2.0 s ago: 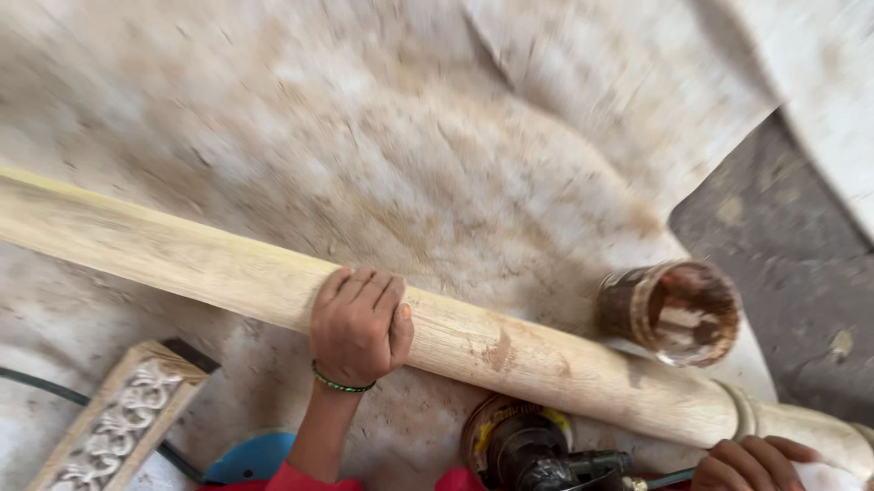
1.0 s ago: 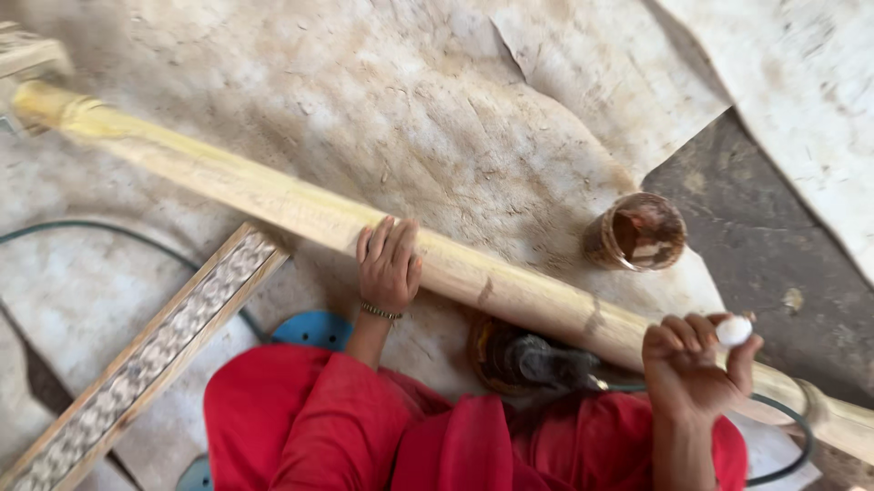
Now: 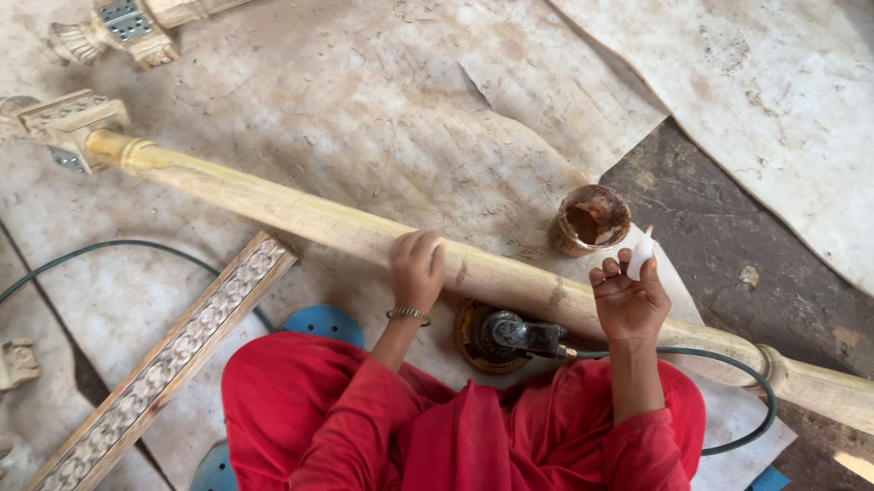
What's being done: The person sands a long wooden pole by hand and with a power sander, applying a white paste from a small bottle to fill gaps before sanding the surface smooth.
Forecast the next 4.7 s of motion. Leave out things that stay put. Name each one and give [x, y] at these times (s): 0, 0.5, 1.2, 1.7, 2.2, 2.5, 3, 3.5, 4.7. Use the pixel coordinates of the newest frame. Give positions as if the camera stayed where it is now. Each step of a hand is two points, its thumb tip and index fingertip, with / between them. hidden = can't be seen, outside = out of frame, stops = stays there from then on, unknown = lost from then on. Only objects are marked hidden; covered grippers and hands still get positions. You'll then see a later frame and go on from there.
long turned wooden pole: [423, 256] [399, 279] stops
small white glue bottle: [640, 255] [665, 258] [635, 243] [617, 245] [526, 265] [507, 290] [488, 291] [487, 292] [508, 284]
left hand: [439, 244]/[433, 226] [580, 228]/[575, 228] [563, 224]/[563, 214] [554, 203]/[550, 204] [364, 300]/[365, 297] [399, 316]/[399, 312] [390, 321]/[388, 311] [405, 319]/[402, 308] [434, 305]/[444, 303]
right hand: [655, 260]/[640, 251] [687, 267]/[659, 265] [652, 255]/[640, 251] [634, 251]/[613, 252] [527, 262]/[522, 258] [504, 289]/[502, 286] [480, 295]/[484, 287] [478, 295]/[484, 286] [508, 283]/[505, 276]

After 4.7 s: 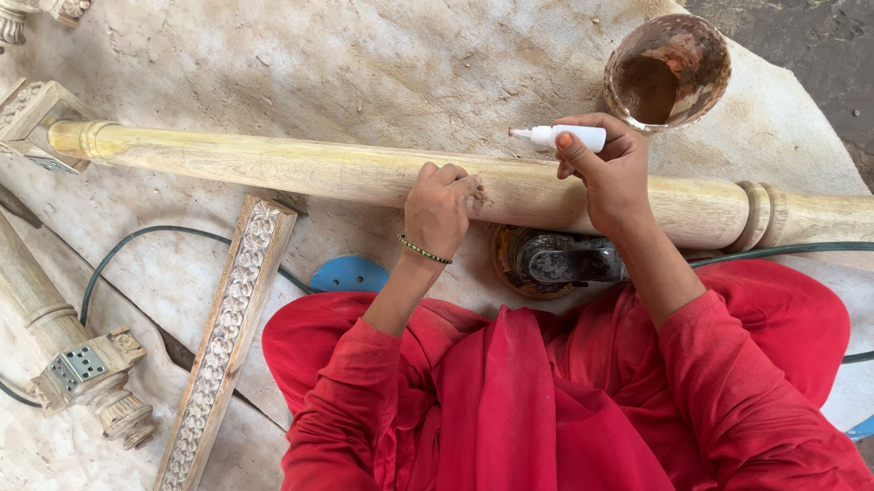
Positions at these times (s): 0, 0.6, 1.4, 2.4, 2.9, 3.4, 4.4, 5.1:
small white glue bottle: [565, 138] [565, 138] [568, 139] [644, 106] [641, 99] [644, 102] [667, 60] [663, 54]
left hand: [466, 188]/[479, 182] [485, 236]/[471, 194] [499, 253]/[468, 200] [450, 218]/[442, 200] [502, 243]/[473, 196] [507, 240]/[474, 186] [268, 250]/[246, 229] [300, 230]/[292, 215]
right hand: [564, 137]/[560, 127] [563, 139]/[559, 128] [562, 139]/[559, 131] [656, 115]/[647, 94] [661, 108]/[649, 86] [664, 108]/[649, 83] [675, 50]/[699, 29] [693, 47]/[702, 24]

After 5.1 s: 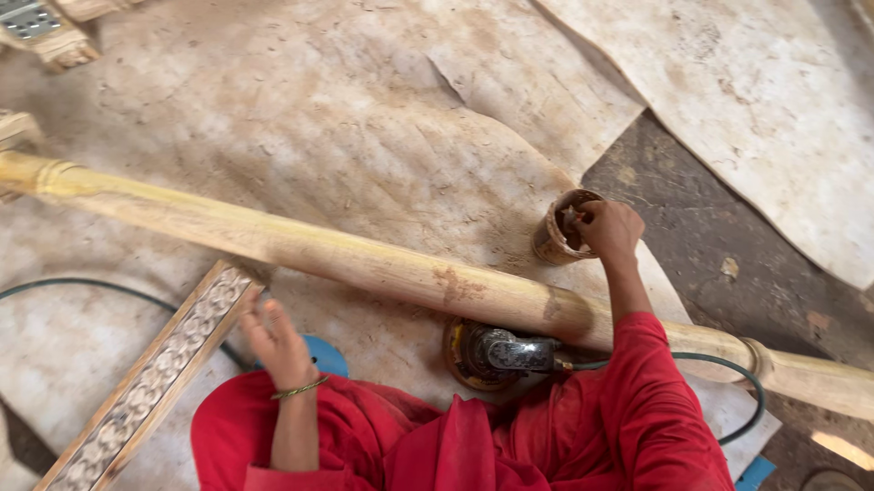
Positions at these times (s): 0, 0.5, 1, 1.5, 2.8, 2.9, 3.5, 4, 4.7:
long turned wooden pole: [407, 274] [407, 274] [407, 274] [418, 265] [421, 236] [418, 236] [416, 229] [419, 226] [436, 234]
small white glue bottle: [569, 218] [719, 224] stops
brown-stained plastic cup: [567, 228] [575, 223] [718, 226] [721, 233] stops
black and yellow power sander: [492, 352] [492, 352] [492, 352] [501, 345] [522, 292] [511, 288] [521, 248] [477, 246] [560, 263]
left hand: [271, 302]/[256, 288] [287, 295]/[271, 284] [293, 288]/[283, 276] [369, 221]/[360, 213] [398, 211]/[389, 197] [397, 207]/[388, 196] [383, 200]/[381, 195] [386, 200]/[386, 186] [386, 204]/[382, 185]
right hand: [577, 221]/[581, 209] [603, 215]/[619, 194] [743, 243]/[748, 239] [529, 371]/[509, 322] [522, 314]/[530, 281] [521, 301]/[529, 267] [529, 246]/[544, 203] [477, 239]/[493, 197] [561, 257]/[587, 214]

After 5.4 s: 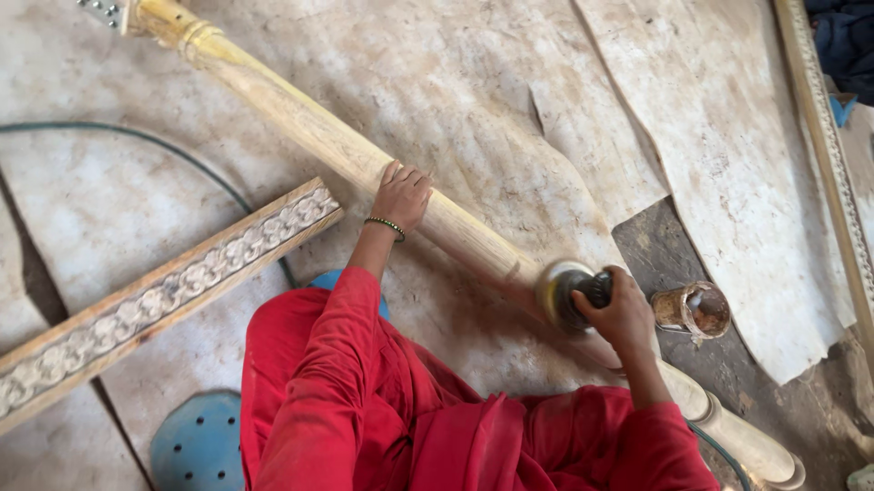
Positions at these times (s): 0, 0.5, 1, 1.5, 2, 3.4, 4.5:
long turned wooden pole: [457, 232] [462, 222] [467, 231] [456, 231] [457, 229] [441, 237] [418, 233]
black and yellow power sander: [575, 296] [521, 246] [569, 285] [536, 270] [527, 272] [506, 272] [540, 280]
left hand: [431, 193]/[429, 184] [440, 182]/[433, 179] [440, 181]/[433, 179] [429, 192]/[429, 183] [429, 192]/[429, 181] [387, 199]/[390, 166] [317, 154]/[307, 136]
right hand: [574, 296]/[607, 270] [515, 254]/[548, 225] [566, 295]/[600, 269] [533, 276]/[558, 247] [521, 278]/[545, 248] [487, 298]/[500, 266] [537, 271]/[559, 241]

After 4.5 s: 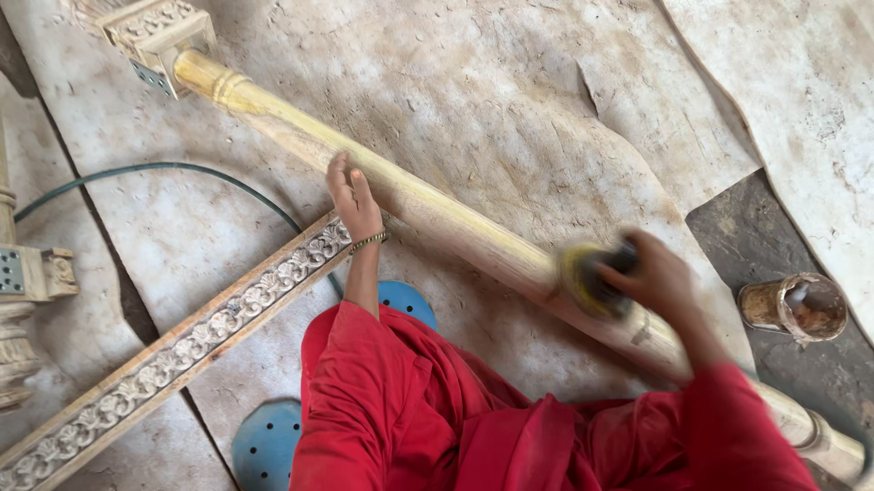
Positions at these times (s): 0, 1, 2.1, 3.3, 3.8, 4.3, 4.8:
long turned wooden pole: [464, 235] [459, 240] [484, 277] [501, 286] [516, 292] [513, 296] [514, 303]
black and yellow power sander: [601, 277] [641, 300] [680, 362] [737, 331] [772, 325] [779, 329] [796, 340]
left hand: [355, 169]/[346, 149] [321, 164]/[297, 167] [337, 154]/[305, 163] [495, 318]/[512, 269] [591, 371]/[592, 309] [559, 356]/[576, 308] [550, 365]/[585, 320]
right hand: [596, 269]/[623, 232] [635, 282]/[652, 264] [681, 343]/[704, 319] [738, 339]/[794, 334] [766, 338]/[828, 346] [767, 345]/[832, 351] [779, 352]/[847, 364]

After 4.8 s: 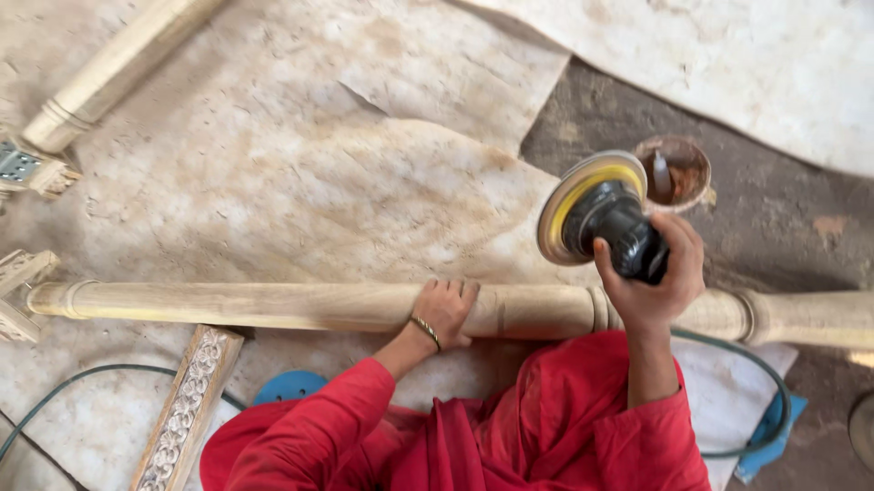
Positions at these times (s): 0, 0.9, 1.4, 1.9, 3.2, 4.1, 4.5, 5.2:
long turned wooden pole: [396, 307] [374, 275] [351, 277] [375, 278] [369, 257] [371, 264] [371, 256] [320, 309]
black and yellow power sander: [604, 218] [519, 271] [397, 276] [507, 275] [399, 284] [406, 294] [414, 288] [379, 272]
left hand: [466, 341]/[473, 285] [364, 311]/[324, 269] [357, 300]/[302, 258] [344, 297]/[296, 253] [321, 281]/[283, 238] [310, 287]/[282, 246] [303, 286]/[272, 252] [339, 302]/[335, 265]
right hand: [602, 237]/[655, 218] [509, 264]/[513, 224] [381, 268]/[387, 238] [490, 265]/[508, 238] [386, 297]/[396, 270] [397, 319]/[396, 275] [408, 314]/[404, 271] [373, 294]/[373, 255]

